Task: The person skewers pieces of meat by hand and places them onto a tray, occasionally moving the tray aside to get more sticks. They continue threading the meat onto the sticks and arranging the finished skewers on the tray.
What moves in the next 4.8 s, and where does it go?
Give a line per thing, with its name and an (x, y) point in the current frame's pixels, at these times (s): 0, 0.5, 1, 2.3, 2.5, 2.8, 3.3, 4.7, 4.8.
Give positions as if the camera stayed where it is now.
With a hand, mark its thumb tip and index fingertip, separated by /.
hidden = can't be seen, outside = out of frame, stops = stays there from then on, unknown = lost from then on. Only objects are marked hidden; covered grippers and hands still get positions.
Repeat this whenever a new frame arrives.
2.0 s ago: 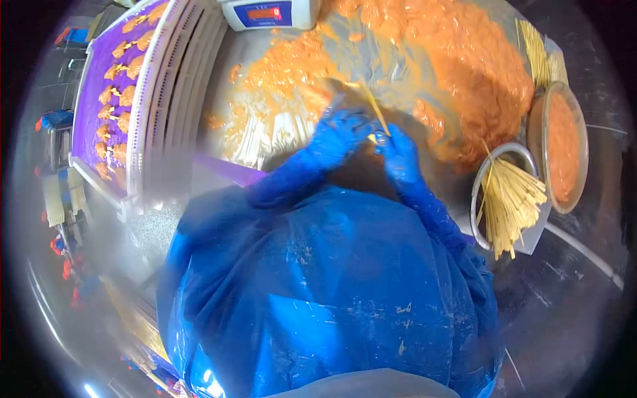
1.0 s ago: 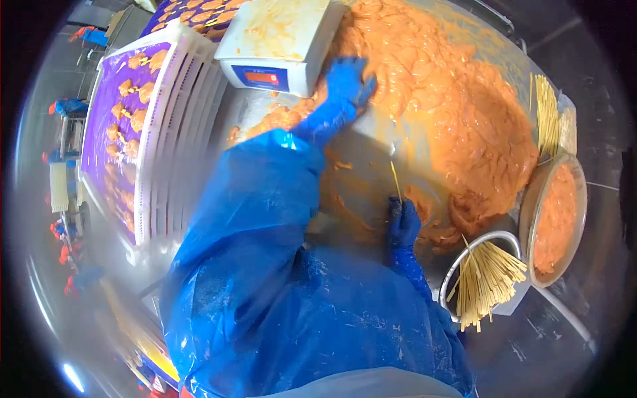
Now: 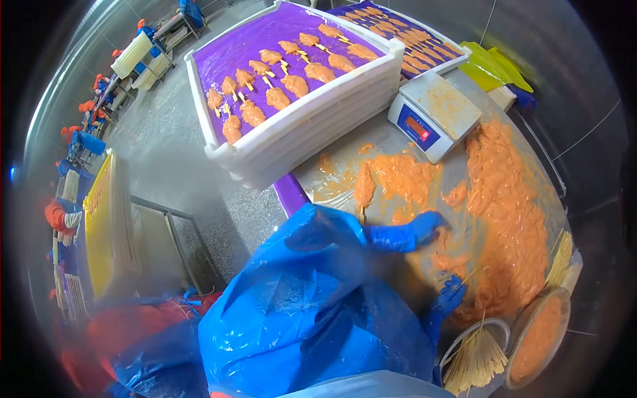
bamboo stick: (469, 277) (466, 275) (467, 269) (438, 282) (435, 281) (438, 262) (429, 248) (425, 292) (425, 292)
piece of marinated meat: (440, 237) (424, 264) (423, 241) (424, 252) (422, 262) (420, 259) (420, 258) (427, 262) (426, 262)
left hand: (441, 236)/(445, 231) (412, 264)/(430, 253) (411, 238)/(426, 229) (409, 251)/(419, 247) (414, 262)/(427, 260) (411, 252)/(421, 241) (414, 256)/(425, 250) (421, 275)/(429, 272) (420, 275)/(429, 272)
right hand: (455, 283)/(455, 277) (453, 285)/(456, 280) (454, 287)/(454, 278) (434, 303)/(436, 298) (433, 302)/(436, 297) (429, 274)/(438, 270) (422, 267)/(430, 263) (427, 316)/(429, 313) (426, 315)/(429, 313)

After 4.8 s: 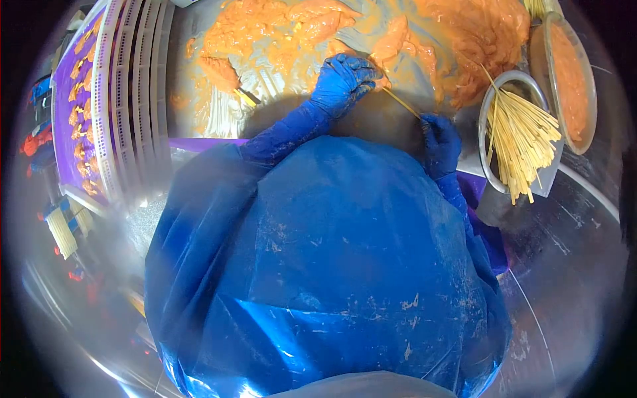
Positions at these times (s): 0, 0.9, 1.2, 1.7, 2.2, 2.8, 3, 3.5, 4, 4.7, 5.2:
bamboo stick: (398, 100) (387, 91) (384, 88) (379, 83) (377, 82) (378, 84) (378, 85) (372, 82) (378, 85) stops
piece of marinated meat: (362, 70) (365, 74) (363, 72) (357, 72) (357, 70) (352, 70) (353, 71) (350, 70) (355, 73) (332, 68) (351, 77)
left hand: (370, 88)/(378, 77) (360, 80)/(366, 68) (360, 82)/(367, 66) (352, 70)/(354, 53) (347, 74)/(354, 58) (336, 66)/(338, 49) (336, 68)/(340, 56) (337, 70)/(347, 58) (354, 84)/(362, 52) (370, 123)/(388, 94) (332, 87)/(341, 58)
right hand: (424, 125)/(425, 119) (415, 113)/(416, 108) (412, 108)/(413, 103) (401, 97)/(401, 93) (399, 96)/(399, 93) (391, 92)/(392, 89) (390, 92)/(392, 89) (380, 85)/(383, 83) (396, 99)/(399, 99) (388, 92)/(385, 92) (392, 95)/(386, 91)

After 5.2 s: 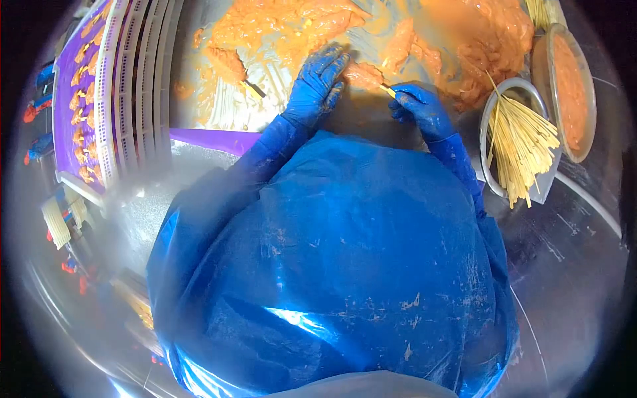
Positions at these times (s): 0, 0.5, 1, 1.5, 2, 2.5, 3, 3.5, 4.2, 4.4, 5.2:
bamboo stick: (383, 87) (381, 81) (378, 81) (381, 85) (392, 89) (416, 110) (538, 162) hidden hidden hidden hidden
piece of marinated meat: (361, 75) (359, 71) (358, 72) (360, 75) (362, 73) (368, 70) (367, 63) (367, 63) (367, 63) (362, 68) (367, 72)
left hand: (339, 84)/(351, 56) (359, 82)/(376, 58) (352, 78)/(367, 62) (366, 84)/(385, 72) (361, 82)/(384, 72) (366, 83)/(384, 73) (384, 79)/(399, 58) (392, 81)/(405, 63) (347, 71)/(360, 49) (342, 61)/(356, 44) (365, 76)/(375, 65)
right hand: (398, 95)/(392, 91) (396, 95)/(383, 93) (400, 85)/(387, 89) (395, 94)/(398, 99) (414, 103)/(414, 111) (446, 149)/(444, 152) (530, 184)/(527, 182) (559, 183)/(556, 177) (464, 95)/(458, 92) (423, 118)/(422, 114) (431, 115)/(430, 112)

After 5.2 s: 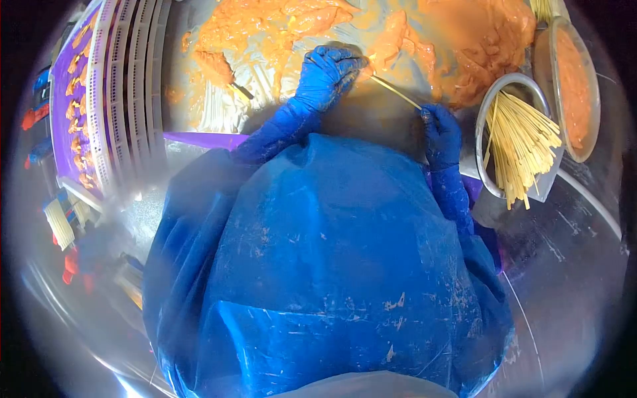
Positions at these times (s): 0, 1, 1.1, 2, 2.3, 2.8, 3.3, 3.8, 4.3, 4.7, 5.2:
piece of marinated meat: (358, 69) (359, 70) (357, 67) (356, 68) (357, 69) (354, 68) (345, 67) (347, 67) (344, 66) (348, 66) (322, 56)
bamboo stick: (395, 92) (382, 81) (384, 79) (373, 77) (380, 80) (375, 78) (370, 77) (364, 74) (360, 73) (364, 77) (318, 75)
left hand: (354, 73)/(364, 62) (357, 78)/(369, 68) (350, 72)/(361, 58) (345, 74)/(353, 60) (341, 71)/(349, 59) (343, 73)/(351, 60) (319, 59)/(326, 45) (330, 69)/(336, 54) (327, 67)/(333, 53) (360, 91)/(357, 49) (367, 109)/(381, 71)
right hand: (425, 113)/(424, 110) (410, 96)/(409, 94) (411, 95)/(410, 94) (399, 90)/(400, 88) (411, 95)/(411, 93) (406, 91)/(405, 92) (395, 88)/(396, 88) (388, 85)/(390, 86) (376, 80)/(381, 76) (390, 90)/(391, 90) (374, 94)/(375, 95)

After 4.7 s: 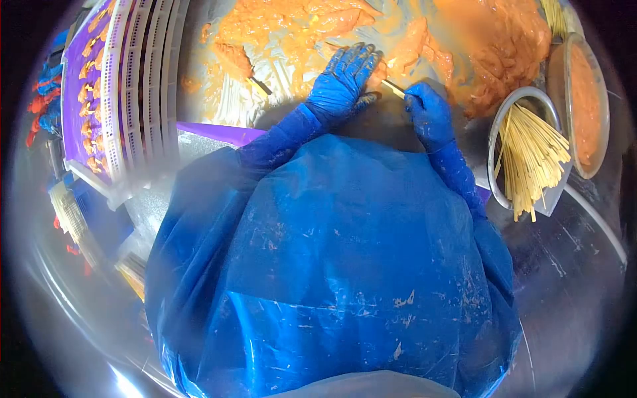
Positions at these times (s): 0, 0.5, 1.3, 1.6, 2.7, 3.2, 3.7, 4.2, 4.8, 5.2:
piece of marinated meat: (368, 70) (343, 58) (251, 56) stops
bamboo stick: (384, 82) (339, 76) (269, 76) stops
piece of marinated meat: (338, 22) (338, 22) (350, 23) (369, 48) (362, 81) (352, 77) (342, 67) (355, 65) (356, 69) (351, 69)
bamboo stick: hidden hidden hidden hidden (435, 88) (378, 101) (378, 85) (359, 77) (352, 86) (396, 97)
left hand: (379, 95)/(379, 53) (385, 113)/(401, 77) (358, 57)/(370, 37) (364, 83)/(375, 68) (355, 76)/(358, 60) (344, 66)/(350, 52) (315, 69)/(324, 55) (345, 74)/(353, 67) (345, 75)/(352, 69) (345, 69)/(353, 56)
right hand: (409, 96)/(409, 97) (393, 99)/(393, 100) (387, 110)/(386, 103) (509, 144)/(516, 148) (442, 121)/(441, 107) (409, 115)/(403, 105) (414, 97)/(410, 88) (388, 83)/(382, 75) (384, 93)/(373, 83) (432, 108)/(424, 100)

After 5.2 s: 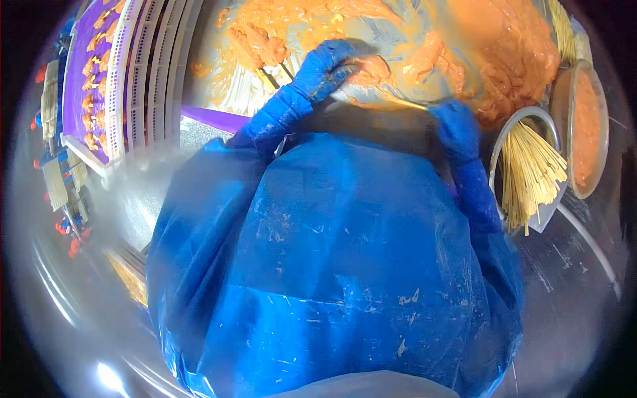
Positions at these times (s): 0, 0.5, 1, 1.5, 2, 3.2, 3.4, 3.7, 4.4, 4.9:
piece of marinated meat: (365, 70) (374, 76) (374, 77) (378, 81) (374, 79) (366, 76) stops
bamboo stick: (406, 102) (407, 95) (405, 92) (401, 91) (399, 90) (390, 83) (388, 82) (387, 81) (389, 85) (383, 80)
left hand: (360, 69)/(370, 58) (373, 76)/(383, 65) (373, 75)/(379, 66) (377, 82)/(388, 72) (366, 79)/(375, 68) (355, 75)/(361, 59) (356, 76)/(361, 60) (354, 71)/(354, 53) stops
right hand: (440, 116)/(433, 108) (433, 116)/(432, 109) (431, 114)/(430, 107) (426, 110)/(426, 104) (425, 108)/(425, 103) (408, 98)/(407, 89) (405, 95)/(404, 88) (403, 93)/(403, 88) (408, 96)/(406, 90) (397, 88)/(395, 82)

